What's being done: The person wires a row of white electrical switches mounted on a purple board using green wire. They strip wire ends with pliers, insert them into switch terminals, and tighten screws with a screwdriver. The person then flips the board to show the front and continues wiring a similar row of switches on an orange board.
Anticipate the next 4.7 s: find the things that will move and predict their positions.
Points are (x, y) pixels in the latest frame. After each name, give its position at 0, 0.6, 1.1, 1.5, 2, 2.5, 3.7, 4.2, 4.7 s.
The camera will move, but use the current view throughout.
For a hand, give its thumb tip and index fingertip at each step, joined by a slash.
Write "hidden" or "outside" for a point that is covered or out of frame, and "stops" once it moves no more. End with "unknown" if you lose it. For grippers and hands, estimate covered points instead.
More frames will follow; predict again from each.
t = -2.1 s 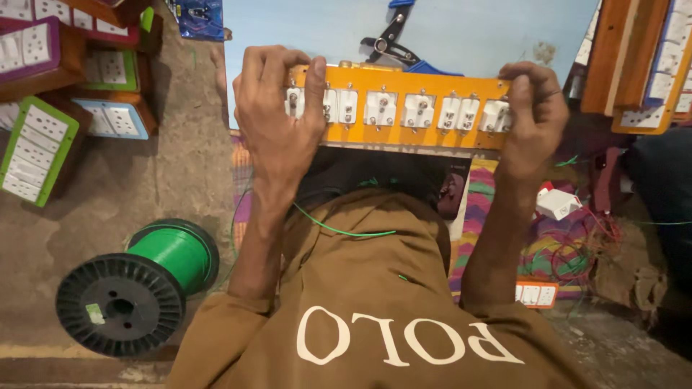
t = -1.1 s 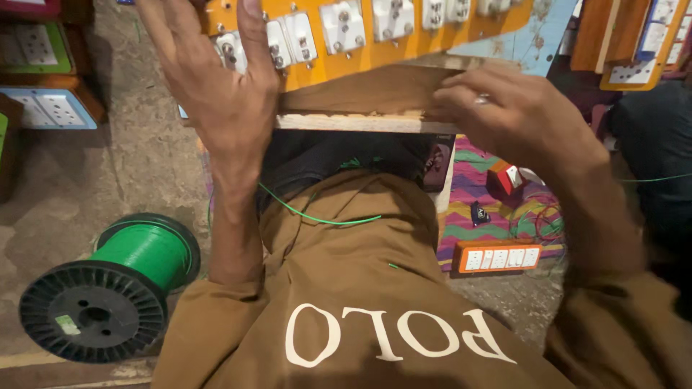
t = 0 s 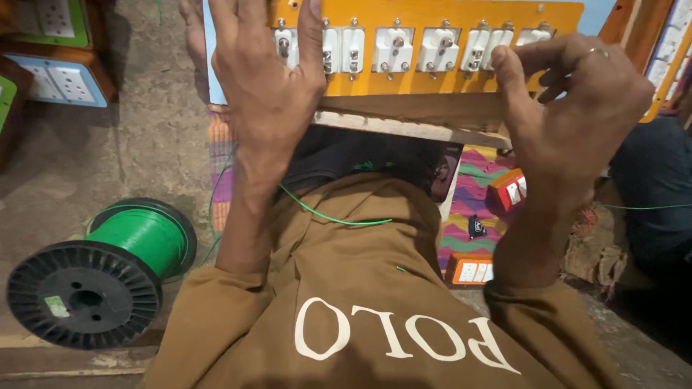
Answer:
left hand: (316, 0)/outside outside (301, 5)/outside (304, 9)/outside (305, 4)/outside (302, 9)/outside unknown
right hand: (513, 63)/(526, 69) (526, 73)/(537, 80) (543, 70)/(550, 74) (536, 79)/(542, 83) (491, 133)/(464, 118) (493, 113)/(491, 100) (533, 81)/(544, 86) (525, 88)/(530, 84) (518, 75)/(530, 83)

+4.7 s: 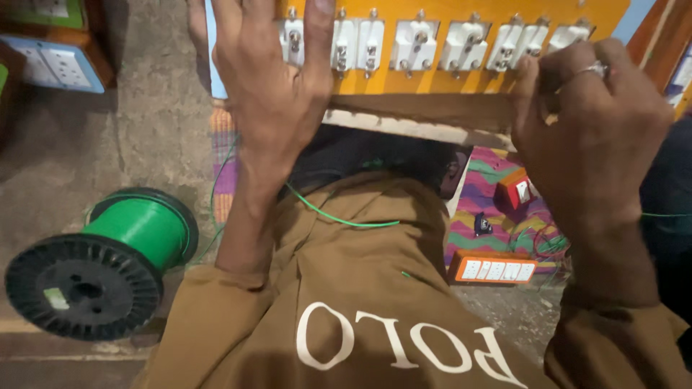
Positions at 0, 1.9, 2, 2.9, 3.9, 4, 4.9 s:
orange switch board: hidden hidden hidden (435, 45) (448, 33) (454, 27) (441, 27)
right hand: (538, 73)/(550, 82) (533, 78)/(535, 67) (530, 81)/(538, 74) (529, 87)/(540, 80) (549, 91)/(560, 69) (563, 65)/(572, 43) (492, 55)/(509, 43)

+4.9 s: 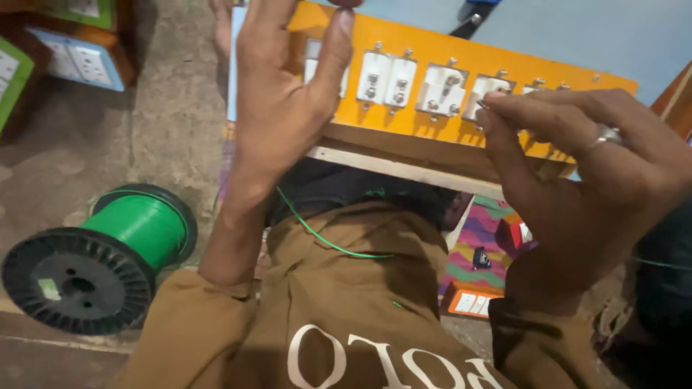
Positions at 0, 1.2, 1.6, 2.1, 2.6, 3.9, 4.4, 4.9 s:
orange switch board: (465, 93) (454, 89) (458, 90) (457, 92) (463, 93) (444, 130) (446, 130) (403, 119)
left hand: (348, 13)/(341, 4) (336, 25)/outside (339, 25)/(345, 7) (338, 27)/(344, 9) (341, 27)/(349, 11) (362, 79)/(351, 54) (346, 67)/(343, 62) (301, 59)/(309, 53)
right hand: (510, 121)/(528, 114) (404, 87)/(421, 68) (402, 93)/(432, 68) (406, 49)/(458, 104) (410, 81)/(440, 98) (624, 168)/(548, 105) (657, 178)/(594, 103) (536, 180)/(541, 179)

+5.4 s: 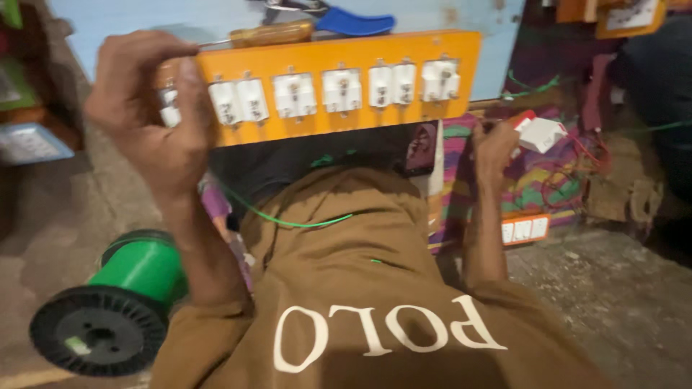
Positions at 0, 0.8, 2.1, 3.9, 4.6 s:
orange switch board: (319, 90) (292, 92) (281, 105) (250, 107) (250, 107)
green wire: (290, 225) (290, 225) (290, 225) (337, 198) (344, 176)
blue-handled wire stripper pliers: (330, 17) (330, 17) (330, 17) (562, 166) (391, 208)
left hand: (186, 64)/(187, 58) (191, 56)/(180, 48) (195, 64)/(183, 55) (360, 203)/(365, 185) (354, 182)/(344, 163)
right hand: (475, 117)/(482, 114) (393, 105)/(402, 108) (400, 80)/(425, 117) (548, 95)/(571, 57) (386, 201)/(385, 157)

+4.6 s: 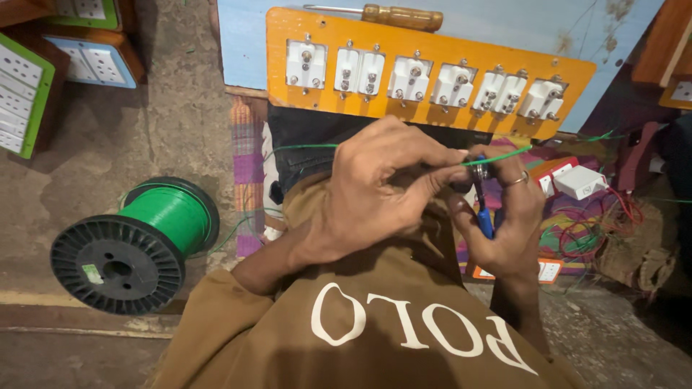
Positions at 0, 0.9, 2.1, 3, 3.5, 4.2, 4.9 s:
green wire: (443, 165) (412, 175) (406, 101) (450, 175) (446, 160) (459, 185) (455, 201)
blue-handled wire stripper pliers: (483, 205) (471, 210) (507, 2) stops
left hand: (456, 173)/(455, 152) (439, 173)/(394, 182) (430, 102)/(449, 96) (495, 186)/(503, 161) (484, 179)/(478, 163) (502, 222)/(466, 197) (499, 220)/(489, 207)
right hand: (460, 201)/(473, 158) (446, 244)/(436, 172) (491, 74)/(529, 27) (584, 150)/(570, 145) (473, 176)/(497, 165) (595, 217)/(609, 141) (641, 181)/(608, 184)

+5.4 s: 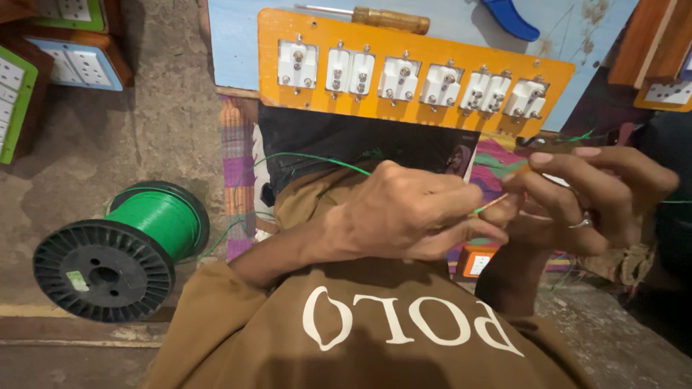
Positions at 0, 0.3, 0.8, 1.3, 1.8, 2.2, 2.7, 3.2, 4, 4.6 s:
green wire: (449, 211) (417, 186) (431, 173) (415, 129) (300, 95) (400, 119) (414, 126) (407, 130) (405, 94) (399, 98)
amber-handled screwdriver: (375, 17) (375, 17) (375, 17) (375, 17) (386, 18) (649, 59) (413, 252) (514, 174) (598, 170) (550, 153)
left hand: (491, 233)/(451, 215) (465, 197)/(411, 198) (438, 186)/(431, 173) (363, 139)/(395, 105) (312, 85)/(316, 82) (416, 127)/(430, 99) (424, 132)/(425, 111) (435, 132)/(431, 114) (422, 99)/(420, 79) (425, 99)/(421, 84)
right hand: (489, 192)/(524, 171) (629, 138)/(671, 123) (479, 153)/(503, 160) (479, 106)/(489, 116) (417, 5)/outside (656, 79)/(651, 51) (479, 206)/(428, 222) (456, 125)/(471, 128) (543, 114)/(546, 126) (495, 107)/(504, 100)

